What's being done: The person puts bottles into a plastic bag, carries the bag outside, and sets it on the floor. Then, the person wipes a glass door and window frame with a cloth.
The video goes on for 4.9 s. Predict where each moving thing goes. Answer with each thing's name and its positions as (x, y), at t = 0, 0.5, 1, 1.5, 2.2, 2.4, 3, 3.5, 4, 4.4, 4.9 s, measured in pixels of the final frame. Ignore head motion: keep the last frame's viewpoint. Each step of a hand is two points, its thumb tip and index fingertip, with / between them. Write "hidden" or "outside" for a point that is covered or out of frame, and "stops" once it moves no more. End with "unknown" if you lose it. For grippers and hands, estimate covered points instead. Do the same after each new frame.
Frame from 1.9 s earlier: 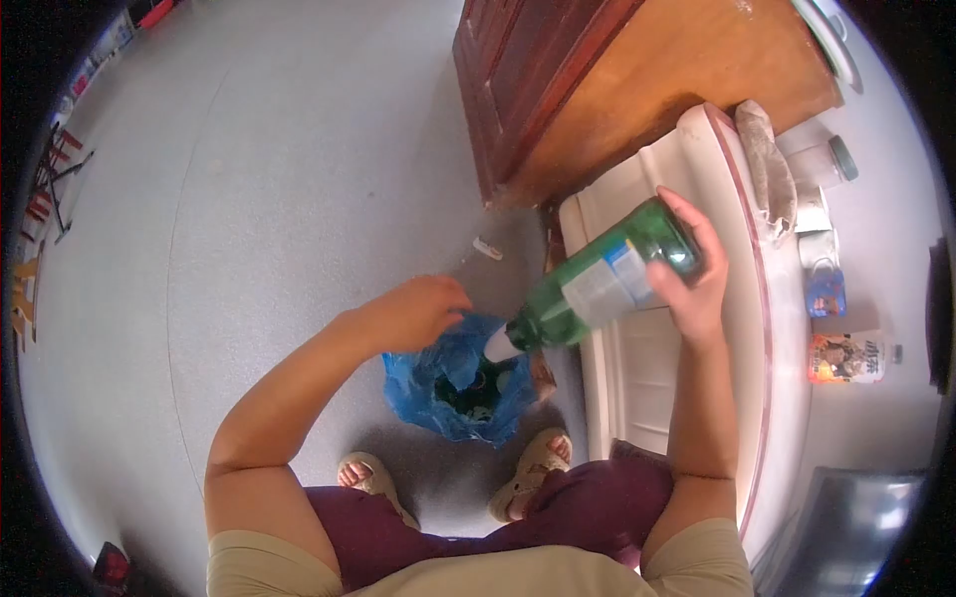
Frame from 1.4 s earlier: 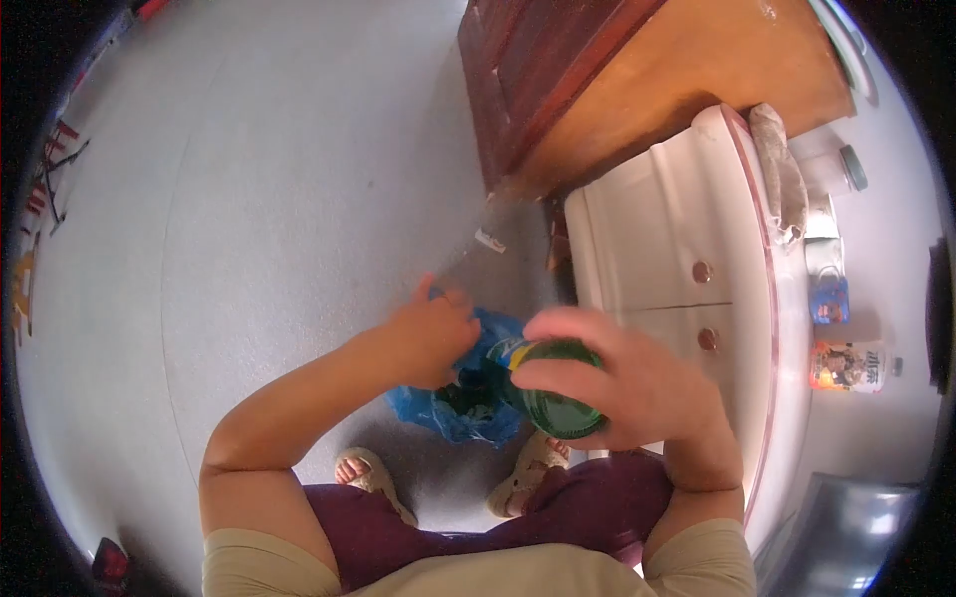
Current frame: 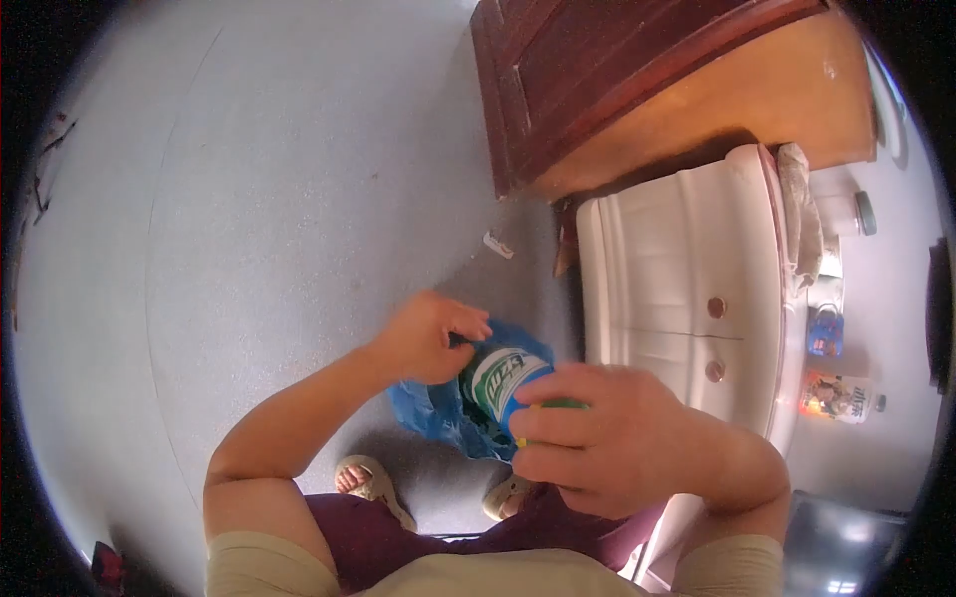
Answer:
green glass bottle: (515, 388) (512, 390) (536, 392) (518, 398) (496, 392) (508, 389) (508, 389) (480, 394) (363, 355) stops
blue plastic bag of bottles: (456, 397) (462, 399) (465, 390) (461, 391) (461, 394) (472, 393) (472, 393) (470, 386) (393, 345) stops
pinkish-brown cloth: (573, 415) (573, 415) (573, 415) (573, 415) (573, 415) (573, 415) (573, 415) (573, 415) (573, 415) (549, 393) (608, 285)
left hand: (460, 350)/(481, 336) (463, 347)/(469, 338) (483, 338)/(478, 333) (493, 344)/(491, 332) (484, 345)/(484, 337) (478, 371)/(483, 342) (449, 432)/(491, 326) (424, 422)/(460, 336) (380, 415)/(332, 355) (475, 517)/(433, 507) (556, 336)/(555, 296)
right hand: (561, 477)/(538, 465) (504, 479)/(497, 443) (520, 444)/(505, 414) (496, 383)/(500, 372) (462, 360)/(480, 288) (527, 338)/(519, 293) (542, 349)/(531, 336) (524, 363)/(514, 332) (533, 365)/(527, 346) (515, 382)/(509, 358) (564, 269)/(565, 250)

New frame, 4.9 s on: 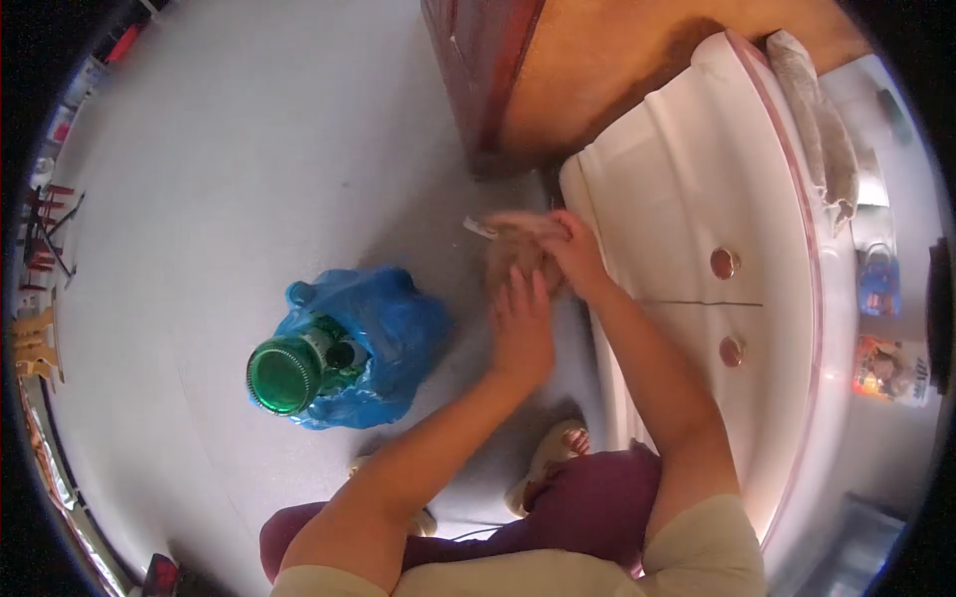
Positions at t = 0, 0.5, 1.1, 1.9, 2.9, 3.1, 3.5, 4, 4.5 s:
green glass bottle: (296, 370) (296, 370) (296, 370) (397, 287) (535, 158) stops
blue plastic bag of bottles: (363, 346) (363, 346) (363, 346) (414, 303) (507, 222) stops
pinkish-brown cloth: (521, 257) (513, 224) (511, 442) (496, 438) (496, 438) (496, 438) (478, 395) (354, 333) (370, 317)
left hand: (541, 320)/(531, 275) (524, 389)/(523, 382) (452, 477)/(451, 479) (379, 362)/(355, 293) (442, 278)/(422, 233) (433, 330)/(430, 314) (468, 409)/(477, 376) (362, 305)/(359, 290) (371, 290)/(368, 293)
right hand: (541, 241)/(543, 220) (493, 228)/(495, 193) (504, 427)/(479, 411) (452, 362)/(498, 288) (520, 330)/(569, 281) (524, 436)/(513, 402) (483, 371)/(487, 371) (469, 330)/(468, 337) (454, 329)/(457, 320)

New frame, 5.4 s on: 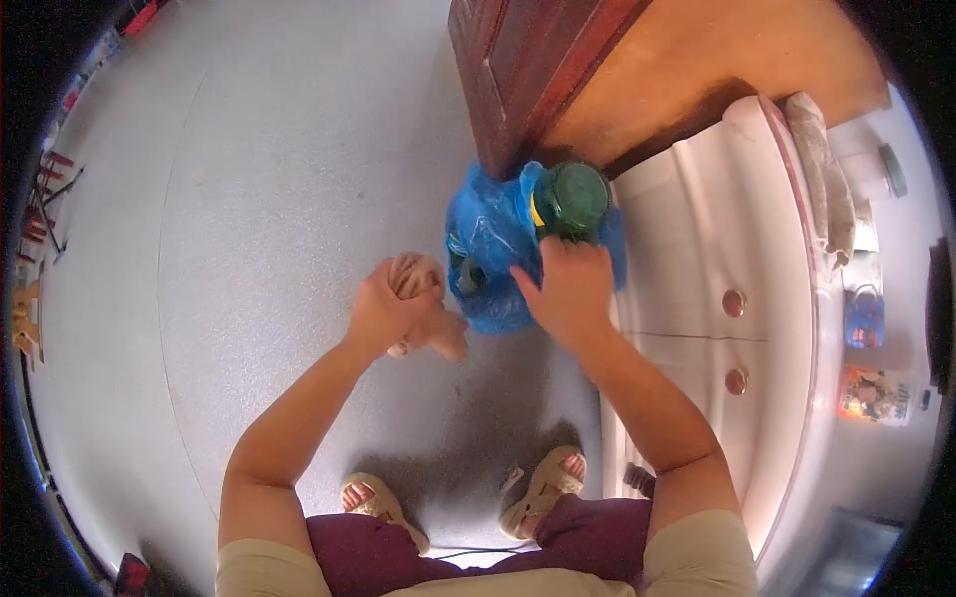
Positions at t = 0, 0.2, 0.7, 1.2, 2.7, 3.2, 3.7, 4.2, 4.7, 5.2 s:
green glass bottle: (568, 201) (570, 207) (559, 299) (458, 535) hidden hidden hidden hidden hidden hidden
blue plastic bag of bottles: (515, 246) (507, 247) (501, 298) (432, 519) hidden hidden hidden hidden hidden hidden
pinkish-brown cloth: (424, 306) (424, 299) (445, 354) outside hidden hidden hidden hidden hidden hidden
left hand: (433, 292)/(417, 267) (434, 295)/(419, 271) (451, 344)/(427, 310) (389, 574)/(406, 560) unknown
right hand: (513, 273)/(546, 260) (507, 272)/(537, 257) (496, 360)/(514, 325) outside/(472, 591) unknown

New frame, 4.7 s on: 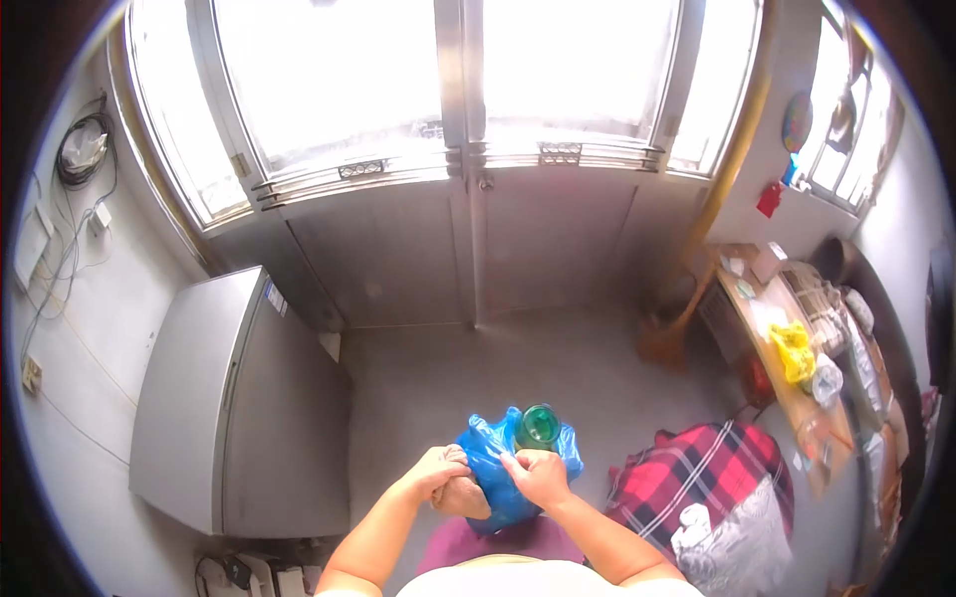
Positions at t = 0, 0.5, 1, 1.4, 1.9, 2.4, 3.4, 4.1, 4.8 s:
green glass bottle: (536, 430) (524, 268) (515, 214) (510, 209) (490, 213) (450, 213) (398, 183) (402, 166) (466, 169)
blue plastic bag of bottles: (508, 469) (501, 297) (502, 234) (515, 227) (493, 228) (459, 230) (395, 194) (388, 177) (453, 175)
pinkish-brown cloth: (462, 497) (443, 258) (448, 214) (455, 228) (466, 266) (414, 281) (369, 189) (376, 167) (430, 170)
steel door with glass pane: (360, 173) (360, 173) (362, 173) (350, 182) (325, 226) (237, 383) (237, 383) (237, 383) hidden
left hand: (470, 468)/(465, 464) (446, 240)/(447, 238) (446, 199)/(441, 179) (452, 223)/(435, 209) (446, 277)/(424, 260) (401, 285)/(389, 270) (374, 184)/(379, 168) (372, 162)/(373, 150) (427, 166)/(429, 157)
right hand: (503, 456)/(516, 469) (502, 283)/(511, 297) (502, 227)/(510, 238) (506, 222)/(515, 229) (488, 226)/(499, 231) (449, 226)/(460, 230) (388, 191)/(396, 196) (388, 171)/(392, 178) (453, 171)/(455, 177)

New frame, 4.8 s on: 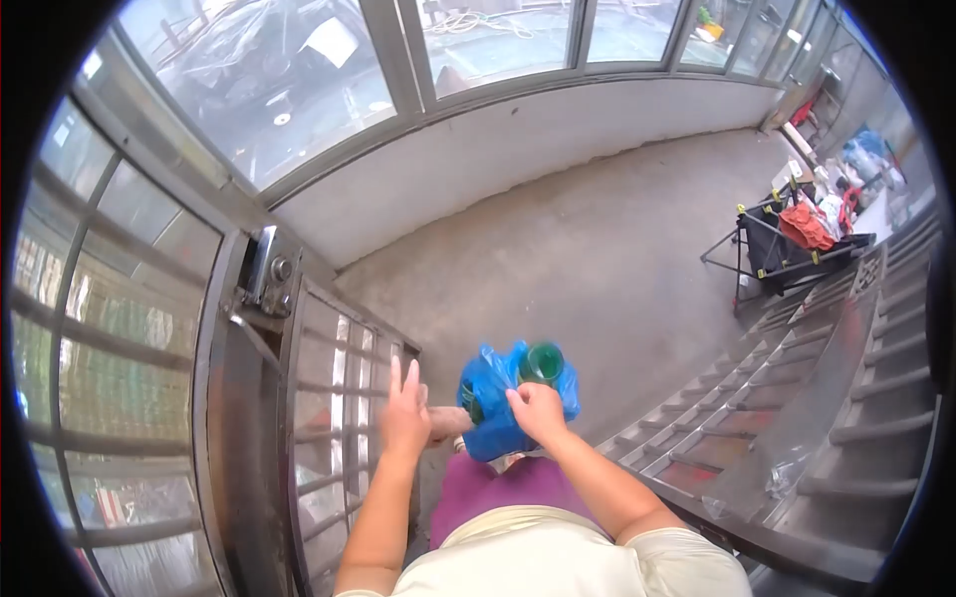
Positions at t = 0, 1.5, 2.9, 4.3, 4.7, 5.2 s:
green glass bottle: (541, 366) (750, 179) (783, 162) (773, 204) stops
blue plastic bag of bottles: (511, 400) (710, 195) (760, 167) (759, 214) stops
pinkish-brown cloth: (444, 424) (710, 135) (766, 131) (787, 160) (799, 143) (777, 121)
barred steel security door: (239, 410) hidden hidden hidden outside outside
left hand: (420, 395)/(413, 359) (716, 136)/(720, 134) (772, 136)/(773, 139) (789, 156)/(791, 160) (798, 139)/(798, 145) (776, 122)/(782, 130)
right hand: (507, 389)/(517, 400) (739, 154)/(739, 161) (777, 146)/(776, 149) (788, 164)/(785, 165) (802, 145)/(803, 149) (779, 117)/(780, 123)

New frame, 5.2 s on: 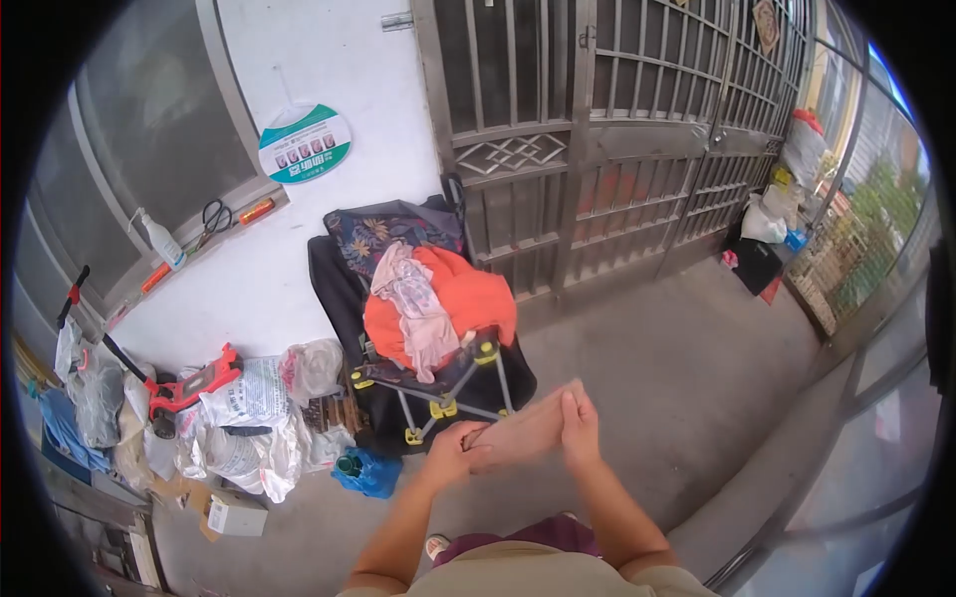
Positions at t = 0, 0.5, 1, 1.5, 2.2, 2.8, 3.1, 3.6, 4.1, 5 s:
pinkish-brown cloth: (520, 431) (671, 353) (727, 260) (746, 222) (716, 152) (740, 179) (767, 196) (799, 215) (829, 262) (877, 282)
barred steel security door: (741, 142) (741, 142) (741, 142) (741, 142) (741, 142) (756, 145) (778, 156) (790, 164) (795, 167) hidden
aluminium-framed glass door: (851, 331) (851, 331) (851, 331) (851, 331) (851, 331) (851, 331) (851, 331) (851, 331) (851, 331) (894, 249)
left hand: (492, 452)/(488, 428) (659, 343)/(662, 335) (721, 263)/(721, 242) (739, 225)/(737, 215) (719, 154)/(712, 146) (739, 179)/(731, 162) (767, 197)/(762, 184) (803, 220)/(807, 213) (830, 261)/(829, 255) (874, 280)/(876, 265)
right hand: (569, 391)/(555, 390) (675, 366)/(678, 348) (729, 255)/(726, 256) (757, 212)/(753, 216) (730, 138)/(733, 134) (749, 154)/(752, 149) (780, 173)/(789, 167) (806, 198)/(817, 196) (862, 260)/(867, 266) (874, 260)/(884, 266)

